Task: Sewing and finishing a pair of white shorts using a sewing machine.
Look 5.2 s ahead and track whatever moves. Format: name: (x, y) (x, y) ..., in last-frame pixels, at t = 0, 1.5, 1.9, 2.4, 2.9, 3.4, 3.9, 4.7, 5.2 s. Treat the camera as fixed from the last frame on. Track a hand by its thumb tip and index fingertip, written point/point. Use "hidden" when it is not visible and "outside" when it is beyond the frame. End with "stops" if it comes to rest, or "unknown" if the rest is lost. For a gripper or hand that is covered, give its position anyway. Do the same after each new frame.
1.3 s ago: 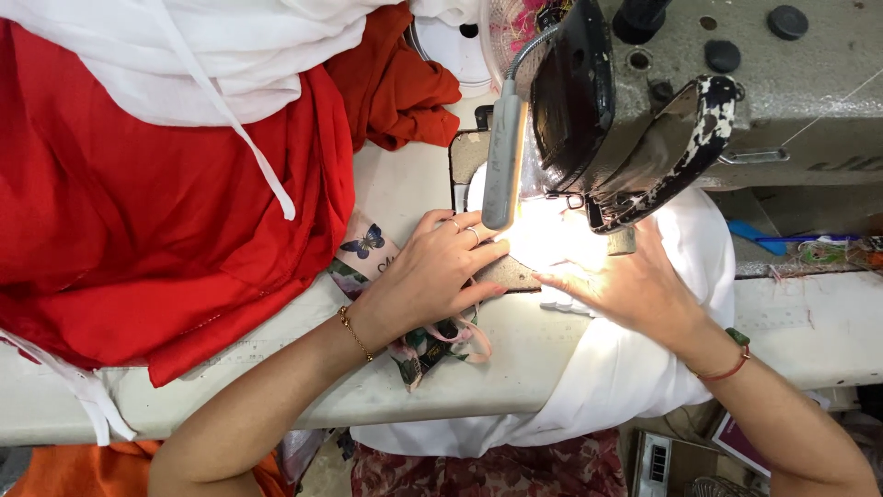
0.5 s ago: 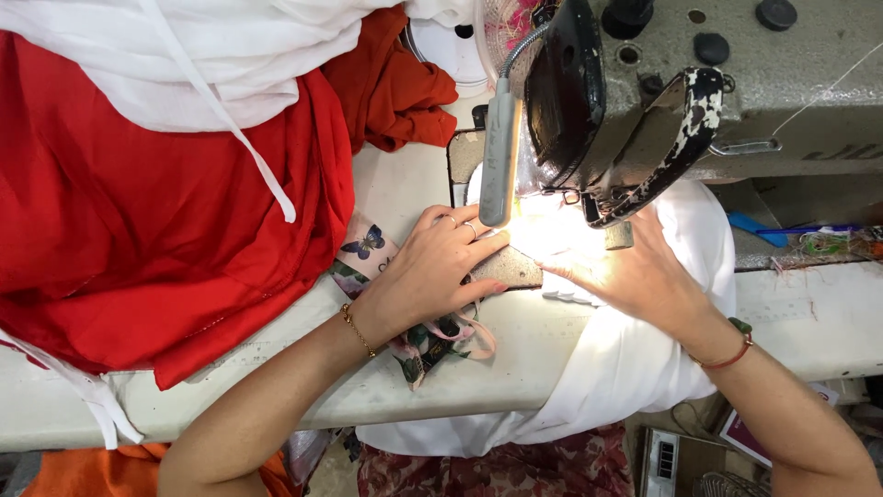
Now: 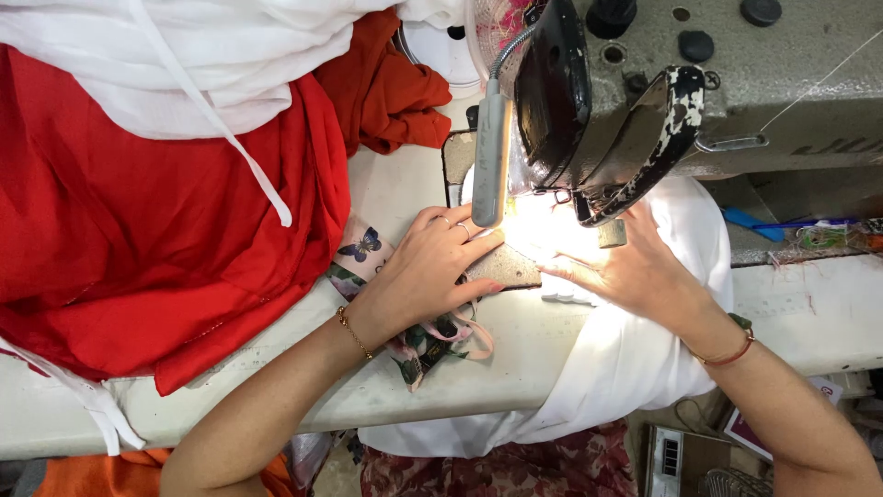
left hand: (498, 291)/(499, 240) (497, 281)/(499, 226) (497, 285)/(497, 227) (497, 285)/(499, 226) (499, 283)/(502, 226) (469, 227)/(469, 217) stops
right hand: (555, 276)/(546, 240) (566, 268)/(573, 231) (568, 260)/(568, 220) (580, 258)/(563, 236) (552, 290)/(563, 240) (593, 255)/(553, 248) (567, 261)/(538, 244) (568, 260)/(545, 242) (573, 255)/(543, 236)

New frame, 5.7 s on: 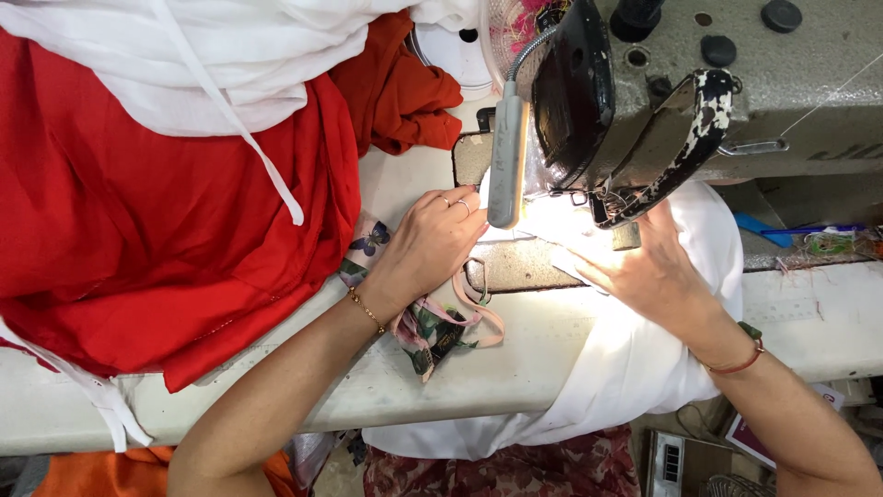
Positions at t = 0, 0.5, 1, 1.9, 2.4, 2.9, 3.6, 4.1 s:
white shorts: (635, 344) (635, 343) (636, 344) (643, 373) (636, 363) (631, 339) (633, 329) (627, 330)
left hand: (486, 230)/(486, 216) (476, 230)/(476, 227) (476, 228)/(477, 225) (507, 181)/(500, 150) (470, 164)/(461, 152) (459, 229)/(458, 205) (476, 249)/(507, 227) (485, 255)/(507, 232)
right hand: (579, 261)/(559, 237) (584, 256)/(568, 247) (579, 259)/(567, 244) (566, 310)/(578, 256) (626, 266)/(600, 248) (582, 244)/(593, 212) (586, 247)/(577, 228) (585, 241)/(571, 223)

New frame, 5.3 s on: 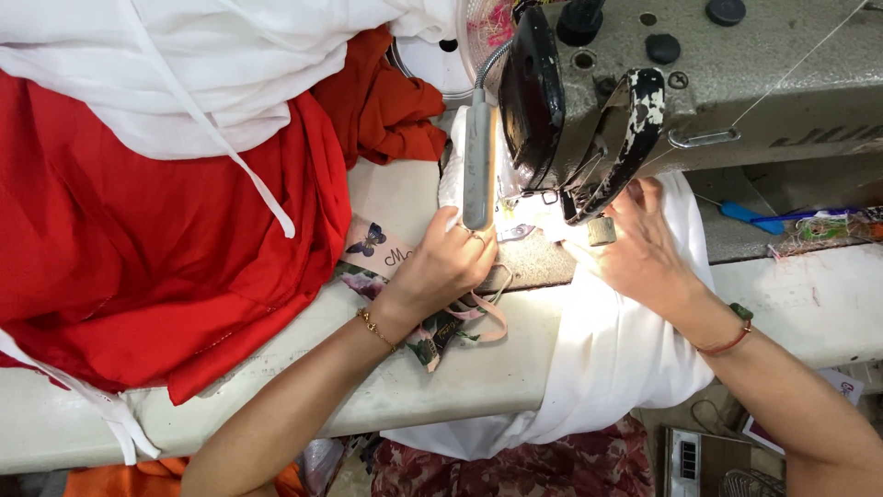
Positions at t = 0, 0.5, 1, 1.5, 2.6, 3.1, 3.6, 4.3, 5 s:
left hand: (480, 247)/(480, 240) (479, 237)/(488, 212) (483, 253)/(474, 253) (481, 262)/(475, 251) (485, 266)/(477, 249) (483, 260)/(475, 249) (483, 257)/(476, 252) (483, 255)/(475, 254) (475, 235)/(467, 221)
right hand: (570, 239)/(572, 219) (578, 236)/(568, 217) (607, 225)/(574, 195) (601, 225)/(577, 211) (600, 223)/(576, 204) (607, 223)/(578, 209) (598, 222)/(581, 213) (602, 223)/(578, 209) (620, 235)/(588, 200)

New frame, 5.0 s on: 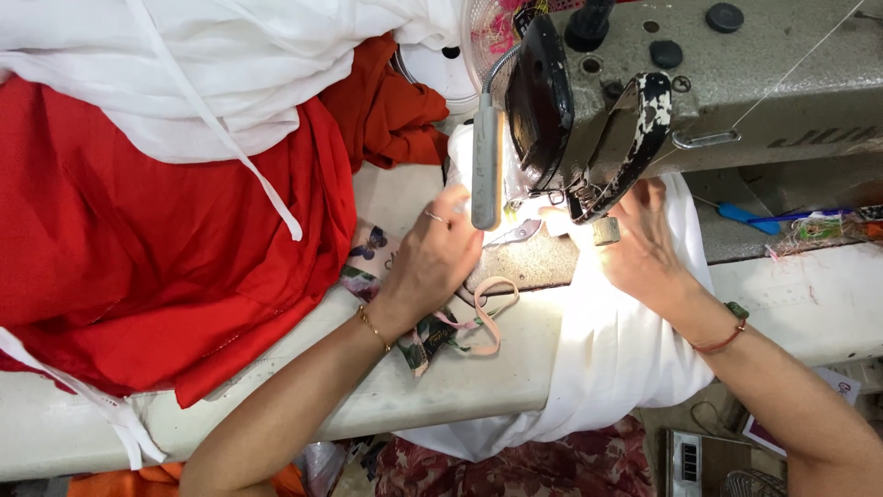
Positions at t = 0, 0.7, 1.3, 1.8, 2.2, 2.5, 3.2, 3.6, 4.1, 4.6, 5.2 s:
white shorts: (615, 324) (621, 311) (610, 330) (606, 326) (602, 325) (598, 305) (588, 307) stops
left hand: (479, 237)/(471, 224) (466, 231)/(460, 208) (465, 259)/(468, 251) (465, 250)/(479, 241) (465, 248)/(483, 232) (489, 269)/(493, 250) (484, 268)/(485, 251) (485, 270)/(486, 259) (492, 270)/(490, 256) (494, 270)/(498, 248) (498, 271)/(498, 255)
right hand: (619, 238)/(588, 204) (562, 207)/(551, 193) (547, 251)/(533, 230) (559, 251)/(533, 218) (556, 252)/(533, 221) (592, 250)/(567, 202) (550, 259)/(541, 232) (550, 255)/(541, 223) (550, 253)/(544, 218) (553, 246)/(537, 221) (553, 237)/(542, 214)

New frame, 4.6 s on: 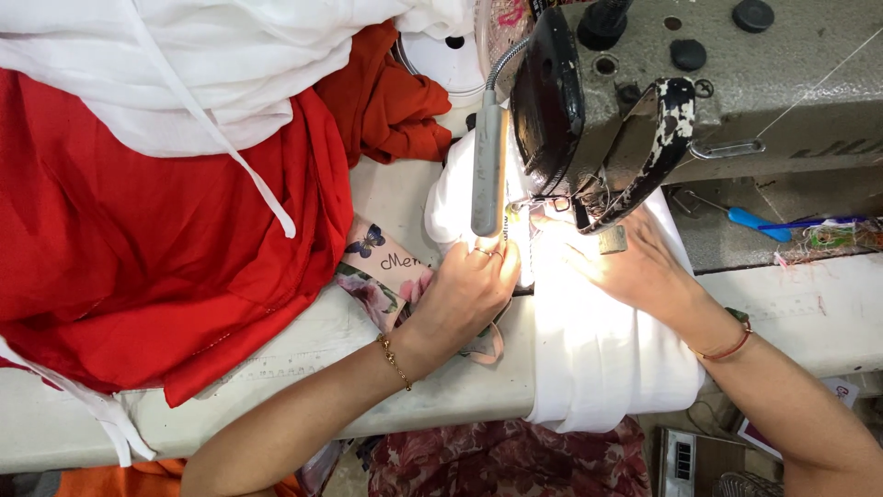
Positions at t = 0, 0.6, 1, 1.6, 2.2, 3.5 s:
right hand: (559, 247)/(542, 220) (559, 238)/(548, 213) (563, 237)/(549, 211) (560, 238)/(543, 216) (561, 239)/(545, 215) (588, 248)/(578, 206)

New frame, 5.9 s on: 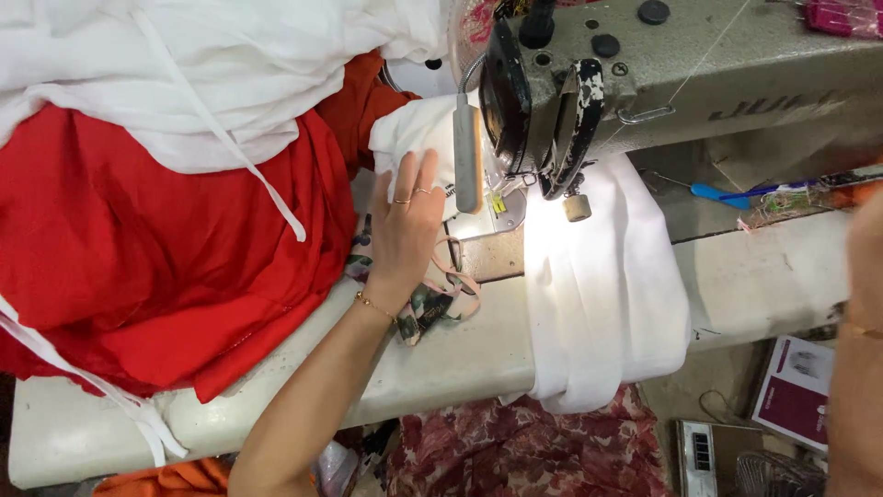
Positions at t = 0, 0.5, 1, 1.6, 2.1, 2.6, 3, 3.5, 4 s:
white shorts: (593, 269) (592, 275) (592, 279) (585, 306) (584, 325) (549, 349) (536, 351) (531, 341) (522, 338)
metal thread snips: hidden hidden hidden hidden (638, 163) (638, 163) (628, 173) (618, 183) (614, 283)
left hand: (430, 197)/(430, 199) (460, 227)/(445, 184) (443, 149)/(438, 109) (493, 137)/(492, 132) (563, 295)/(536, 245) (525, 292)/(498, 280) (505, 272)/(518, 233) (513, 283)/(528, 234) (512, 283)/(531, 235)
right hand: (821, 196)/(831, 180) (583, 195)/(604, 139) (630, 260)/(632, 262) (635, 455)/(640, 463) outside (663, 404)/(635, 406) (609, 194)/(612, 167) (613, 198)/(620, 175) (650, 301)/(627, 270)

